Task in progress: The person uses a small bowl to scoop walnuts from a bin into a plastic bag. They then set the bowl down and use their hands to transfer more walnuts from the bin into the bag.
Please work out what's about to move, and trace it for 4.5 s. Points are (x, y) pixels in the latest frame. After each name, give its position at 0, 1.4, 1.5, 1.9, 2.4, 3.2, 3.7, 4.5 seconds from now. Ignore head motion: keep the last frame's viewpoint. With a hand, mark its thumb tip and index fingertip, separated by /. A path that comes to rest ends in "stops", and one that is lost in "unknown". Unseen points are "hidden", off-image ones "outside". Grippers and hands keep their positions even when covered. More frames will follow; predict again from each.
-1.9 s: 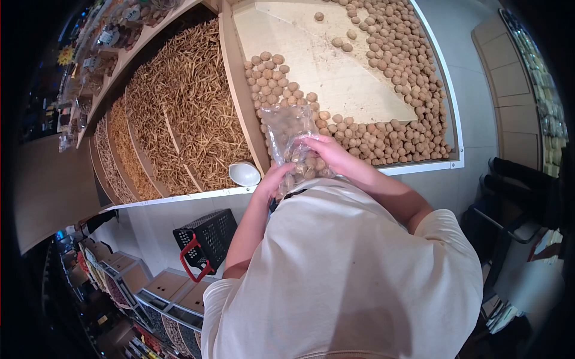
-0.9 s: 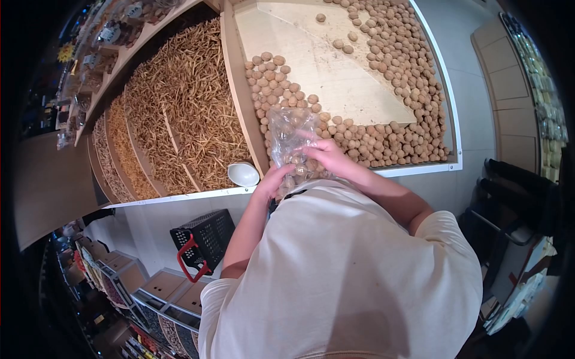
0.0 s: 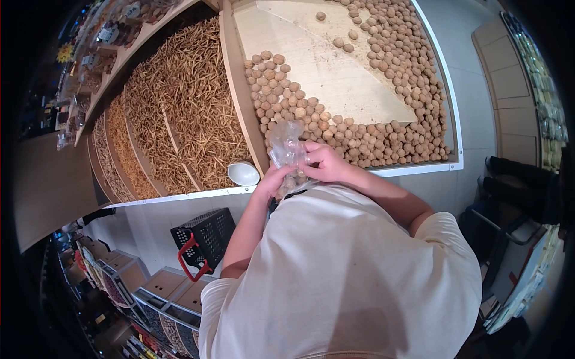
clear plastic bag: (288, 154) (315, 146) (319, 146) (340, 132) (321, 136) (314, 138) (315, 137) (323, 140)
left hand: (294, 165)/(298, 156) (316, 134)/(321, 136) (325, 135)/(327, 136) (349, 143)/(347, 135) (332, 137)/(330, 133) (324, 138)/(322, 135) (325, 138)/(322, 132) (330, 147)/(329, 142)
right hand: (301, 167)/(295, 162) (331, 135)/(313, 138) (337, 136)/(318, 139) (359, 141)/(339, 140) (343, 138)/(325, 141) (335, 141)/(318, 143) (336, 143)/(324, 137) (345, 143)/(332, 147)

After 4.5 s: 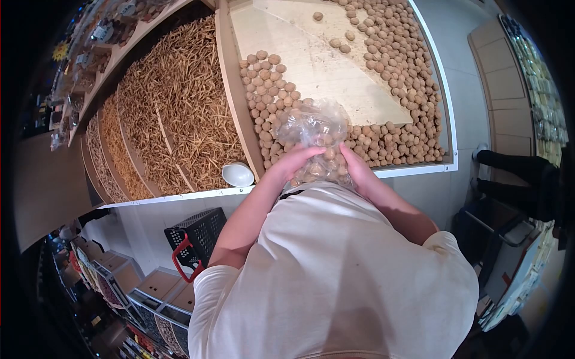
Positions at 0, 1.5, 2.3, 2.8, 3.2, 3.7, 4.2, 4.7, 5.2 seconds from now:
left hand: (325, 148)/(324, 143) (322, 154)/(322, 141) (315, 158)/(315, 150) (314, 153)/(316, 148) (314, 150)/(314, 143) stops
right hand: (340, 144)/(327, 148) (334, 145)/(327, 134) (333, 146)/(322, 146) (332, 140)/(321, 142) (333, 139)/(318, 141) (337, 135)/(321, 136) stops

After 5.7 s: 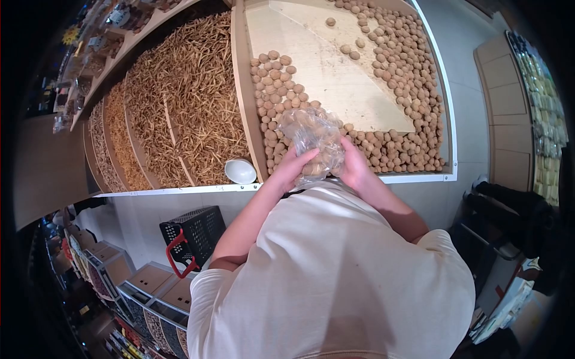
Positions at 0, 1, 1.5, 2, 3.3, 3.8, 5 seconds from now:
clear plastic bag: (315, 144) (317, 143) (315, 143) (313, 143) (312, 131) (315, 146) (338, 128)
left hand: (317, 150)/(318, 143) (316, 150)/(320, 150) (309, 146)/(316, 142) (306, 140)/(313, 135) (296, 126)/(305, 121) (320, 151)/(313, 135) (350, 131)/(340, 115)
right hand: (339, 138)/(325, 137) (343, 140)/(326, 139) (340, 135)/(324, 134) (341, 126)/(324, 125) (346, 114)/(324, 113) (345, 138)/(326, 136) (367, 133)/(350, 126)

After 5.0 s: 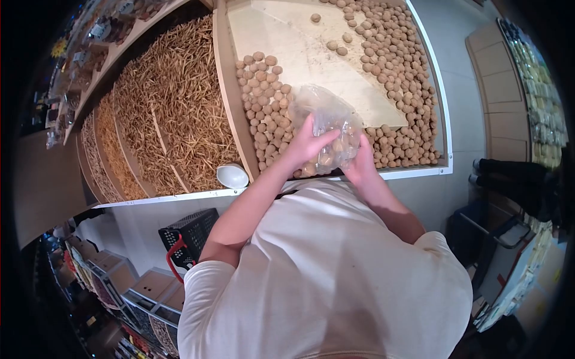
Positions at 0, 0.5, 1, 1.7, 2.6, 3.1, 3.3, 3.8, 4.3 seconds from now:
clear plastic bag: (327, 128) (326, 99) (313, 125) (307, 131) (306, 133) (308, 127) stops
left hand: (339, 131)/(328, 114) (333, 116)/(327, 100) (313, 134)/(317, 132) (303, 147)/(308, 147) (311, 174)/(313, 163) (304, 166)/(307, 155) (297, 159)/(302, 152) stops
right hand: (357, 132)/(340, 125) (356, 115)/(339, 108) (344, 135)/(327, 133) (340, 139)/(323, 137) (337, 128)/(324, 127) (339, 123)/(326, 122) (334, 126)/(327, 121) (335, 133)/(331, 126) (339, 144)/(335, 125)

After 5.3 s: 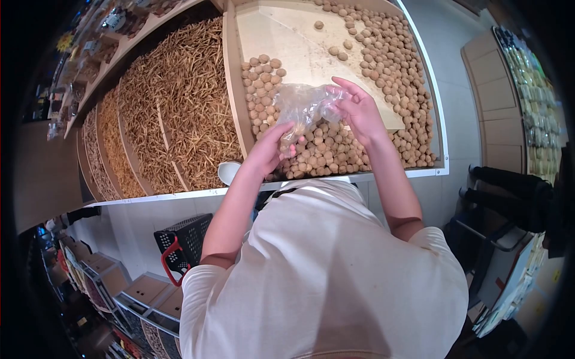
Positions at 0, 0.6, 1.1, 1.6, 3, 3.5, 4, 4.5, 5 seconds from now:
clear plastic bag: (305, 109) (307, 103) (303, 130) (301, 138) (295, 124) (289, 123) (281, 128) stops
left hand: (291, 124)/(297, 125) (284, 115)/(294, 118) (270, 159)/(281, 158) (265, 165)/(276, 165) (264, 162)/(265, 141) (261, 155)/(266, 147) (246, 154)/(253, 150) (239, 154)/(246, 155) (246, 152)/(255, 152)
right hand: (339, 103)/(334, 82) (342, 98)/(339, 78) (357, 131)/(347, 119) (328, 122)/(297, 134) (320, 120)/(288, 127) (317, 127)/(290, 132) (310, 136)/(288, 147) (298, 163)/(293, 164) (307, 152)/(304, 156)

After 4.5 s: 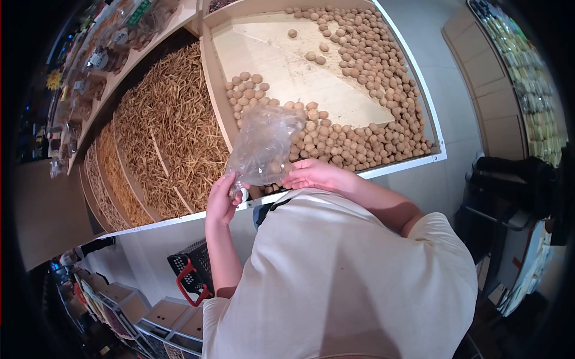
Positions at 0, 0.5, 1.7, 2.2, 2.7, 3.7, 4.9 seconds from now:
clear plastic bag: (266, 146) (268, 142) (273, 146) (272, 134) (285, 132) (293, 119) (265, 163)
left hand: (231, 172)/(239, 172) (238, 169)/(248, 168) (253, 183)/(264, 184) (245, 168)/(261, 168) (253, 165)/(268, 166) (235, 130)/(255, 132) (259, 222)/(260, 215)
right hand: (290, 172)/(286, 174) (297, 160)/(296, 165) (306, 158)/(305, 164) (310, 123)/(308, 130) (334, 124)/(329, 129) (361, 108)/(354, 113) (287, 201)/(277, 189)

